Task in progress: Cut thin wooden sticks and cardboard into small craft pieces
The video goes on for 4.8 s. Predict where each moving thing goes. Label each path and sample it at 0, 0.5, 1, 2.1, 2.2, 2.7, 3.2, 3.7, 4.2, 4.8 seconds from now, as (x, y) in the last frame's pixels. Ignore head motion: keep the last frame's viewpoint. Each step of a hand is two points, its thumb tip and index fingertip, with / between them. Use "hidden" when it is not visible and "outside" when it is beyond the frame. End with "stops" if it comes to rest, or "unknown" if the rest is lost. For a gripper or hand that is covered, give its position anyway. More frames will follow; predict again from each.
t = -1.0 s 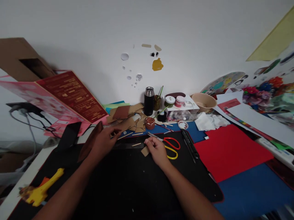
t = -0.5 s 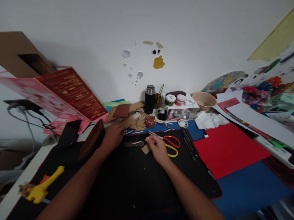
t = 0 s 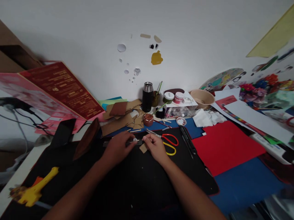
small white round disc: (135, 141) (145, 147) (144, 147) (130, 134) (125, 130) stops
left hand: (135, 140)/(133, 139) (144, 149)/(145, 148) (145, 153)/(145, 146) (131, 134)/(130, 133) (126, 129)/(125, 129) (123, 129)/(123, 129) (124, 130)/(124, 128) (140, 153)/(141, 146) (138, 151)/(139, 143) (139, 150)/(140, 146)
right hand: (144, 137)/(143, 142) (146, 135)/(145, 139) (145, 135)/(145, 139) (144, 136)/(144, 141) (143, 137)/(144, 142) (142, 138)/(143, 143) (142, 139)/(142, 144) (142, 139)/(142, 144) (142, 140)/(141, 144) (176, 117)/(175, 122)

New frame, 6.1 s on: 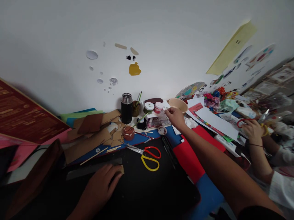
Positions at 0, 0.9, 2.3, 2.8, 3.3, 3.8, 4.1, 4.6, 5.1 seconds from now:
small brown cardboard square: (121, 169) (121, 172) (109, 201) stops
crumpled translucent plastic wrap: (166, 109) (167, 116) (111, 163) (117, 162) (115, 165) (115, 163) (114, 165) (116, 165) (116, 168)
left hand: (120, 174)/(122, 169) (121, 174)/(122, 170) (99, 164)/(100, 167) (117, 177)/(124, 171) (111, 175)/(112, 172) (110, 170)/(110, 170) (101, 165)/(103, 159) (106, 168)/(111, 163) (104, 173)/(112, 165)
right hand: (166, 110)/(166, 114) (173, 102)/(174, 110) (121, 169)/(120, 163) (123, 169)/(121, 167) (121, 172)/(122, 171) (122, 169)/(121, 168) (122, 170)/(122, 170) (124, 167)/(122, 158) (124, 166)/(122, 164)

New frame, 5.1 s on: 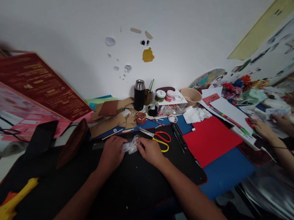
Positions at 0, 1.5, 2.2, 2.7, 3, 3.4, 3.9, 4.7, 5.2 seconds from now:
crumpled translucent plastic wrap: (130, 145) (136, 145) (137, 145) (130, 147) (129, 146) (129, 146) (130, 146) stops
left hand: (121, 148)/(127, 143) (123, 141)/(127, 136) (133, 150)/(139, 139) (129, 149)/(137, 143) (129, 148)/(136, 143) (130, 148)/(136, 144) (130, 147)/(136, 145) (129, 150)/(136, 145) (130, 151)/(137, 145)
right hand: (137, 144)/(135, 143) (141, 143)/(138, 144) (140, 146)/(138, 149) (135, 149)/(136, 153) (152, 132)/(149, 135) (168, 107)/(167, 106) (168, 109)/(169, 111) (164, 111)/(166, 108) (157, 118)/(160, 114)

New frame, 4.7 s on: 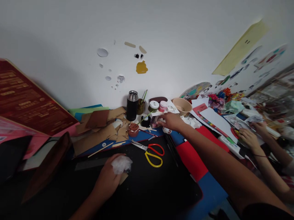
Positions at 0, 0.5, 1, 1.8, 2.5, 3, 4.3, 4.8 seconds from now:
crumpled translucent plastic wrap: (121, 164) (122, 165) (122, 166) (122, 165) (122, 163) (111, 160) (164, 115) hidden
white paper tube: hidden hidden hidden (160, 120) (163, 116) (148, 142) (136, 163) (136, 164)
left hand: (120, 168)/(128, 161) (121, 169)/(130, 161) (122, 168)/(130, 161) (122, 169)/(130, 161) (122, 166)/(129, 160) (117, 159)/(121, 155) (163, 116)/(165, 114) (133, 147)/(133, 143)
right hand: (157, 122)/(160, 119) (151, 129)/(153, 125) (153, 128)/(154, 124) (158, 120)/(159, 119) (170, 113)/(169, 113) (158, 135)/(156, 138) (142, 150)/(141, 152) (142, 152)/(142, 154)

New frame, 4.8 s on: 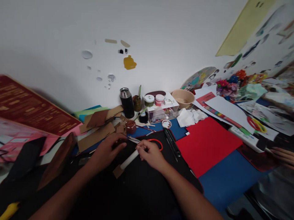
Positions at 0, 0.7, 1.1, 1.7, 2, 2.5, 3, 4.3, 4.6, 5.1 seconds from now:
white paper tube: (130, 159) (109, 150) (107, 147) (112, 150) (114, 148) (114, 150) (114, 150) (111, 149) (97, 142) (108, 121)
left hand: (125, 143)/(127, 139) (99, 148)/(103, 144) (105, 146)/(106, 144) (112, 149)/(113, 147) (112, 148)/(113, 142) (108, 148)/(109, 149) (109, 147)/(106, 152) (105, 150)/(111, 145) (92, 142)/(96, 137) (106, 120)/(107, 119)
right hand: (136, 147)/(136, 150) (116, 144)/(117, 151) (104, 155)/(105, 155) (109, 156)/(109, 155) (112, 155)/(113, 155) (112, 157)/(112, 154) (112, 157)/(113, 154) (113, 157)/(114, 154) (114, 155)/(113, 153) (114, 154)/(112, 153)

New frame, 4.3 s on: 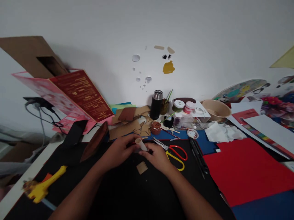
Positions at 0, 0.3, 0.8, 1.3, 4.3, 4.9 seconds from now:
white paper tube: (141, 144) (134, 135) (143, 118) (157, 113) (194, 126) (139, 139)
left hand: (140, 144)/(144, 141) (132, 134)/(132, 131) (142, 117)/(141, 116) (158, 113)/(157, 111) (192, 131)/(191, 129) (144, 146)/(143, 142)
right hand: (140, 152)/(141, 150) (141, 150)/(140, 148) (141, 150)/(140, 149) (141, 150)/(139, 149) (138, 152)/(135, 147) (145, 144)/(143, 148)

